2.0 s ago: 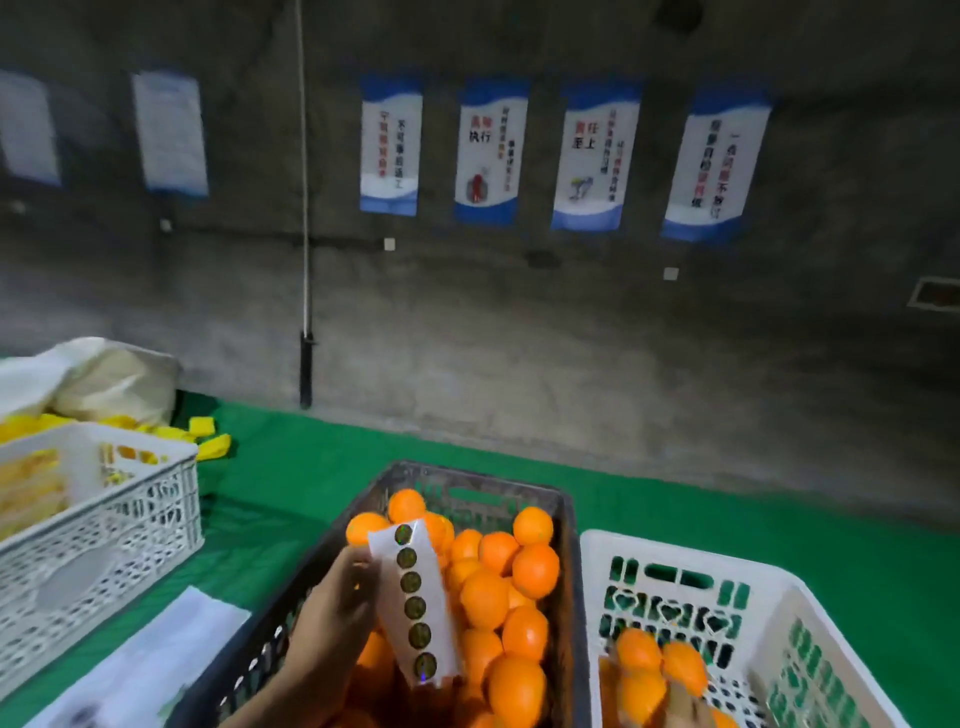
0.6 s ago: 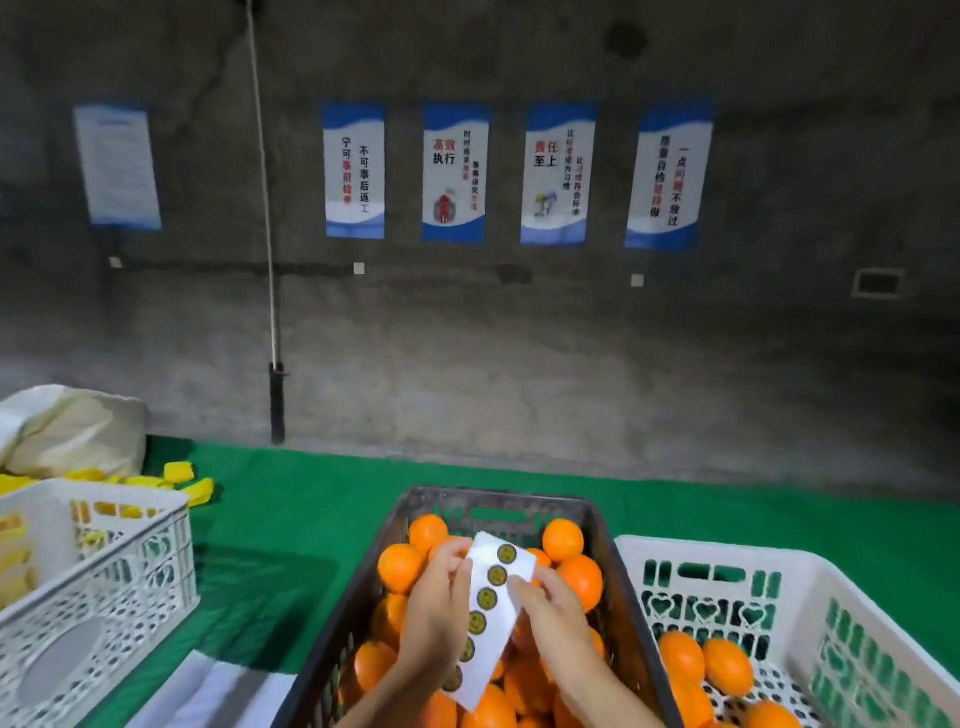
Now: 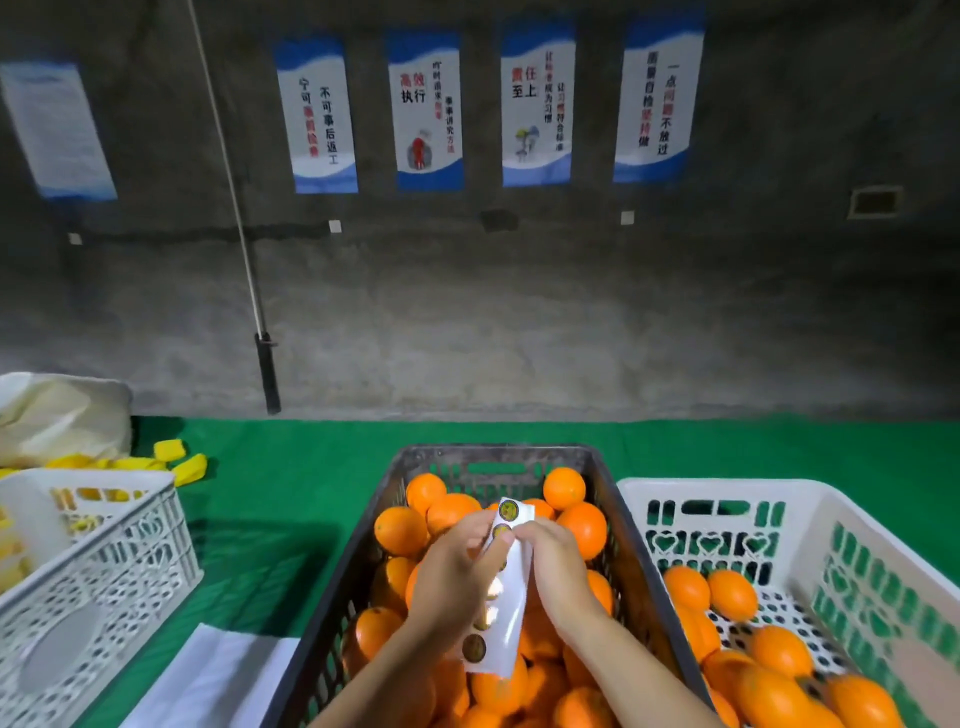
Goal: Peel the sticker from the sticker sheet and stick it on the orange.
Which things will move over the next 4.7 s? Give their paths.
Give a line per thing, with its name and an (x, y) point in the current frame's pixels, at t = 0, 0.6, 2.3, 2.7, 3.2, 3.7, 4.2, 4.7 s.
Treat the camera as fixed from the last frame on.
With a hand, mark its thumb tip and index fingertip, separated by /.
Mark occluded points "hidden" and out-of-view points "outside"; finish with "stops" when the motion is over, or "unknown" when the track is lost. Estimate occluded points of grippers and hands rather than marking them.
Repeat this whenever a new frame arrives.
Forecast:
white sticker sheet: (499, 588) (488, 594) (412, 547) (416, 550) (423, 554) (424, 544) (440, 566) (464, 557)
orange: hidden hidden (434, 598) (434, 598) (443, 598) (534, 521) (643, 522) (786, 610)
left hand: (513, 531)/(521, 519) (495, 528)/(503, 561) (393, 533)/(403, 531) (390, 535)/(398, 531) (409, 528)/(434, 535) (402, 523)/(422, 532) (423, 519)/(428, 532) (455, 521)/(463, 528)
right hand: (519, 535)/(511, 550) (507, 532)/(509, 505) (453, 572)/(445, 580) (448, 586)/(462, 564) (429, 618)/(447, 566) (555, 499)/(516, 547) (672, 529)/(594, 510) (492, 537)/(493, 539)

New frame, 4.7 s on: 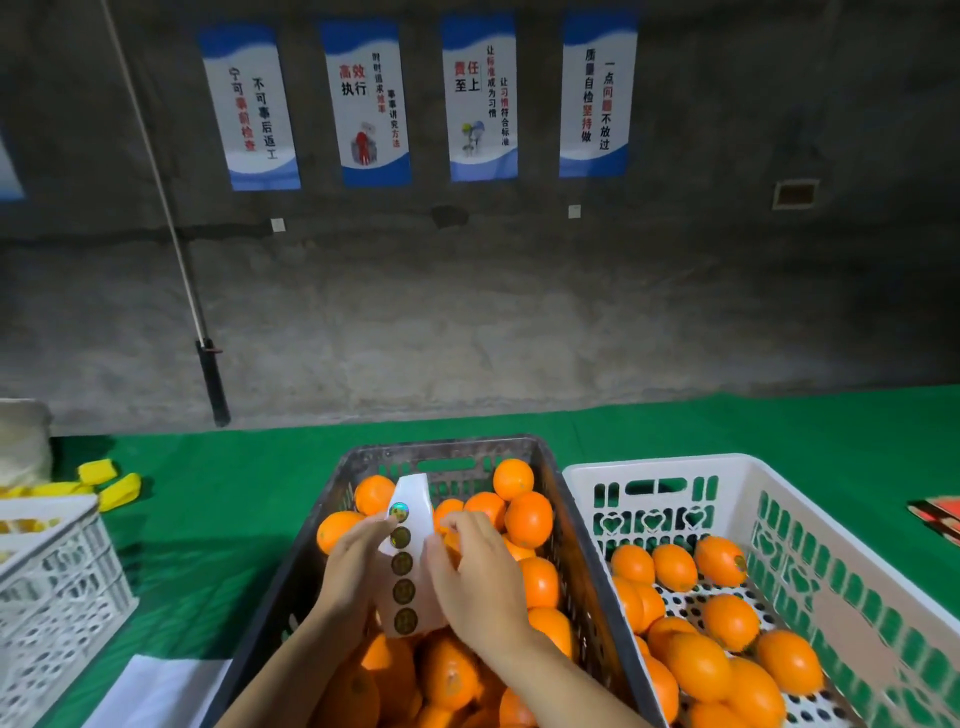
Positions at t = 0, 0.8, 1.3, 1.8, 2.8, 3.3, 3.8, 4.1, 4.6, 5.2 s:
white sticker sheet: (408, 555) (426, 564) (418, 586) (360, 524) (383, 535) (382, 538) (378, 530) (374, 521) (375, 530) (418, 557)
orange: hidden hidden hidden (389, 615) (389, 615) (389, 615) (366, 628) (361, 601) (460, 531) (576, 503)
round holographic sticker: (399, 512) (433, 520) (446, 536) (459, 550) (393, 650) hidden hidden hidden hidden hidden
round holographic sticker: (401, 537) (418, 546) (430, 551) (335, 517) (358, 525) (359, 527) (355, 518) (349, 511) (352, 513) (406, 532)
left hand: (397, 519)/(406, 526) (425, 523)/(433, 534) (422, 522)/(434, 558) (324, 542)/(349, 553) (332, 527)/(353, 538) (336, 526)/(351, 533) (336, 523)/(352, 531) (339, 530)/(350, 533) (330, 511)/(346, 532) (387, 511)/(392, 547)
right hand: (433, 533)/(436, 535) (442, 564)/(435, 520) (438, 549)/(434, 542) (471, 547)/(458, 561) (387, 644)/(390, 609) (402, 649)/(393, 616) (367, 655)/(412, 628) (362, 629)/(395, 601) (511, 494)/(465, 533) (613, 520)/(548, 494)

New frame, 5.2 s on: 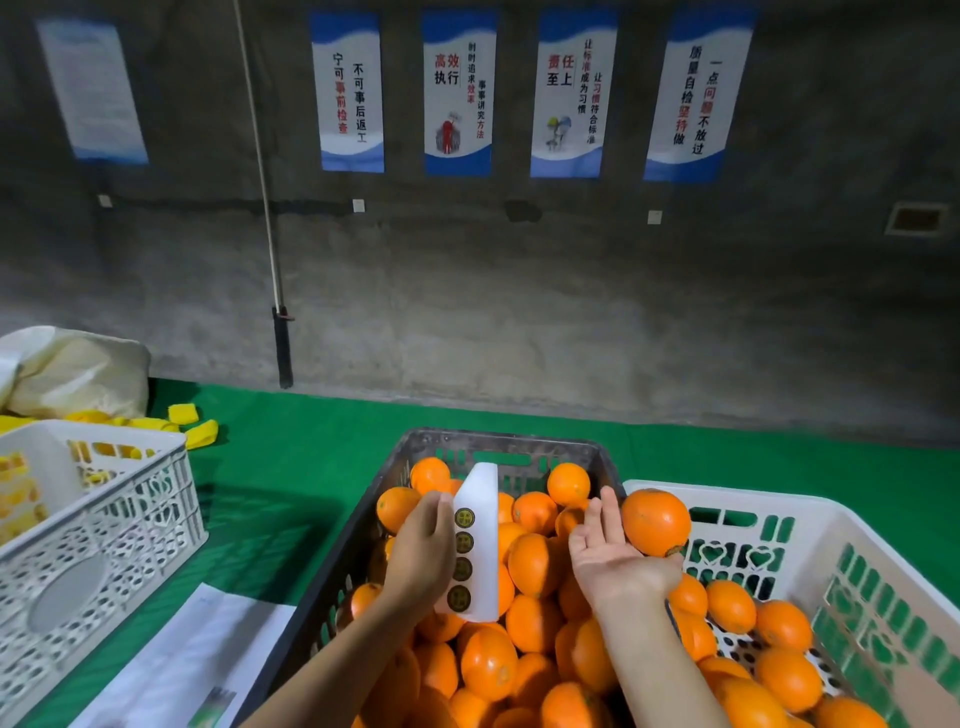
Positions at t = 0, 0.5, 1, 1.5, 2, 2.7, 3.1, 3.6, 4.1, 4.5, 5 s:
white sticker sheet: (474, 545) (474, 574) (463, 595) (468, 581) (472, 583) (470, 523) (459, 494) (466, 500) stops
orange: (655, 521) (799, 586) stops
orange: (489, 662) (489, 662) (489, 662) (489, 662) (489, 662) (489, 662) (489, 662) (489, 662) (489, 662) (479, 691) (476, 652)
round holographic sticker: (465, 518) (481, 540) (468, 548) (490, 525) (484, 525) (523, 538) (489, 634) (477, 635) (487, 642) hidden hidden
left hand: (449, 495)/(449, 530) (473, 506)/(454, 544) (463, 494)/(444, 536) (481, 513)/(477, 500) (479, 506)/(466, 524) (409, 479)/(424, 488) (390, 477)/(413, 491) (396, 477)/(419, 490) (400, 478)/(422, 492) stops
right hand: (679, 545)/(609, 505) (517, 517)/(517, 487) (468, 542)/(463, 529) (501, 522)/(498, 557) (495, 525)/(488, 513) (536, 529)/(525, 545) (506, 614)/(499, 617) (485, 640)/(480, 638) (482, 648)/(517, 602) (455, 676)/(468, 680) (446, 616)/(469, 603)

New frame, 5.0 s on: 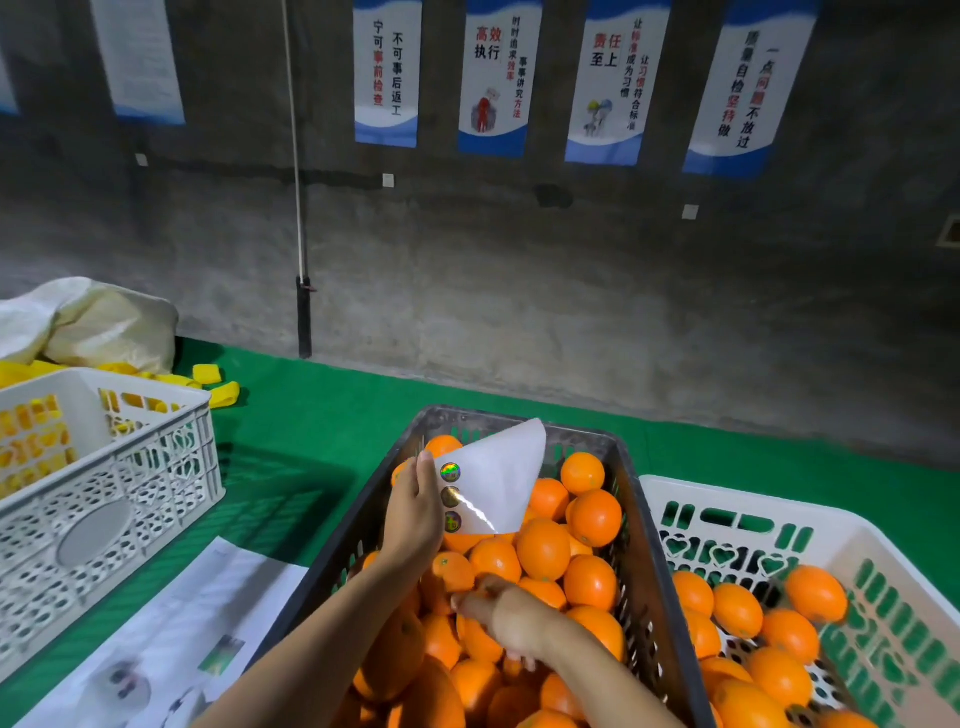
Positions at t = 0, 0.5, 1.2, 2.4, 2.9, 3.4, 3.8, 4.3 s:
white sticker sheet: (489, 480) (474, 464) (494, 490) (505, 552) (490, 561) (480, 565) (471, 552) (436, 474)
orange: (482, 627) (599, 508) (681, 525) (748, 636) stops
round holographic sticker: (450, 473) (435, 463) (460, 476) (514, 499) (493, 501) (496, 510) hidden hidden
round holographic sticker: (450, 497) (440, 487) (457, 501) (498, 510) (473, 514) (473, 520) (458, 505) hidden
left hand: (425, 451)/(443, 473) (412, 446)/(424, 479) (441, 454)/(437, 496) (505, 483)/(516, 499) (493, 478)/(494, 502) (496, 487)/(476, 511) (470, 470)/(449, 507) (352, 458)/(378, 469)
right hand: (454, 589)/(477, 580) (604, 473)/(594, 491) (672, 502)/(618, 495) (483, 509)/(504, 518) (496, 501)/(503, 491) (490, 508)/(490, 499) (515, 496)/(507, 510) (483, 574)/(470, 567)

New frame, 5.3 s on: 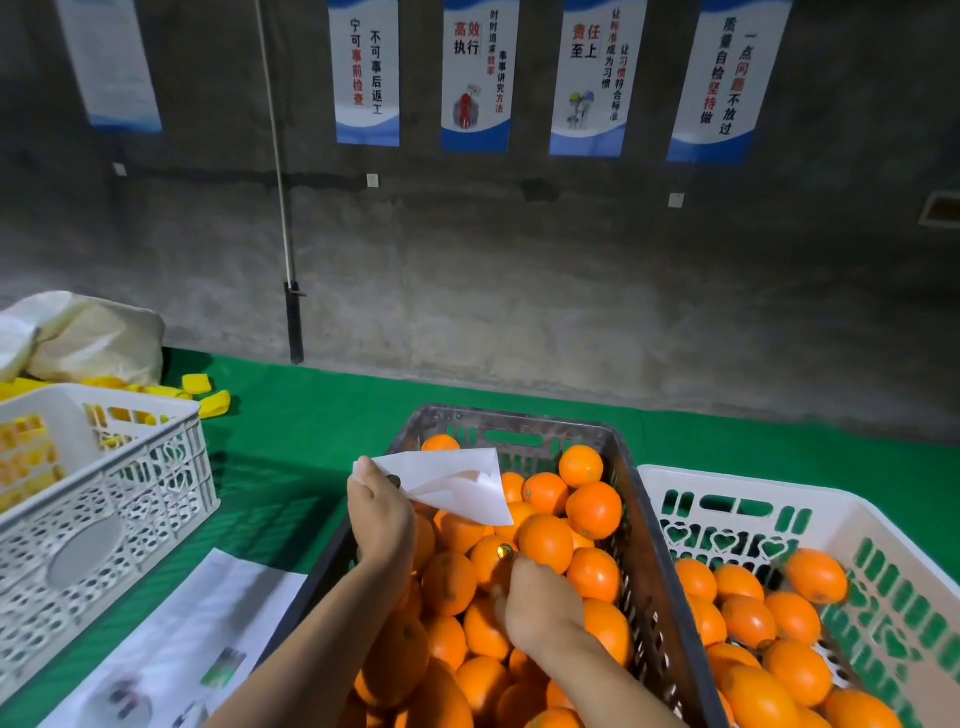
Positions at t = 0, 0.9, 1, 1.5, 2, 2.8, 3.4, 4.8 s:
white sticker sheet: (446, 483) (456, 494) (455, 492) (432, 482) (452, 491) (477, 506) (496, 479) (535, 461)
orange: (494, 561) (487, 562) (486, 559) (516, 506) (662, 489) (885, 668) stops
round holographic sticker: hidden hidden hidden hidden hidden (461, 499) (503, 482) hidden
left hand: (356, 461)/(385, 478) (372, 458)/(402, 480) (368, 456)/(398, 481) (344, 471)/(374, 493) (369, 457)/(393, 489) (460, 460)/(483, 470) (492, 485)/(495, 460) (502, 574)/(502, 567)
right hand: (494, 575)/(506, 578) (504, 570)/(496, 528) (497, 570)/(500, 521) (488, 508)/(518, 523) (685, 497)/(595, 474) (476, 514)/(492, 493) (531, 525)/(521, 500) (553, 485)/(554, 468)

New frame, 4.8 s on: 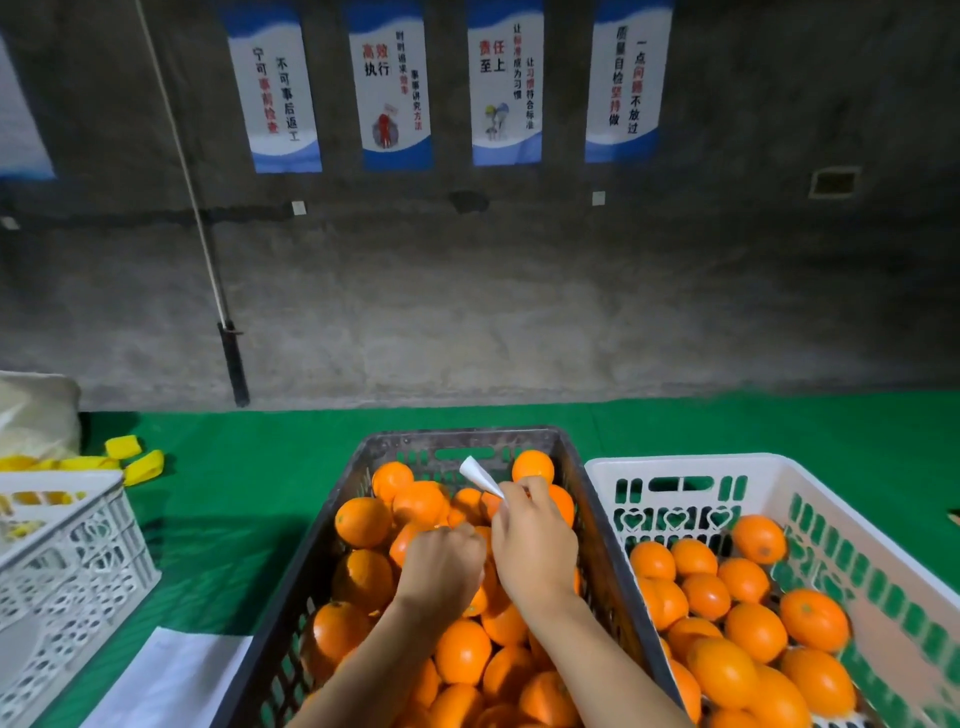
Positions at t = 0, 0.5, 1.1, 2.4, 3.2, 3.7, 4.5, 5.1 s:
white sticker sheet: (482, 477) (483, 479) (481, 484) (452, 620) (456, 617) (451, 596) (482, 566) (485, 566)
orange: (478, 588) (478, 588) (474, 577) (441, 501) (563, 487) (598, 496) (736, 569) (736, 569)
round holographic sticker: hidden hidden (479, 577) (443, 500) hidden hidden hidden hidden
left hand: (464, 597)/(461, 591) (492, 578)/(481, 573) (491, 593)/(454, 535) (478, 515)/(456, 512) (492, 520)/(494, 521) (470, 510)/(476, 512) (450, 498)/(451, 534) (461, 490)/(468, 520)
right hand: (501, 498)/(501, 480) (498, 498)/(501, 493) (498, 499)/(499, 492) (459, 482)/(490, 458) (597, 475)/(541, 488) (622, 508)/(559, 488) (457, 512)/(460, 501) (457, 517)/(469, 493)

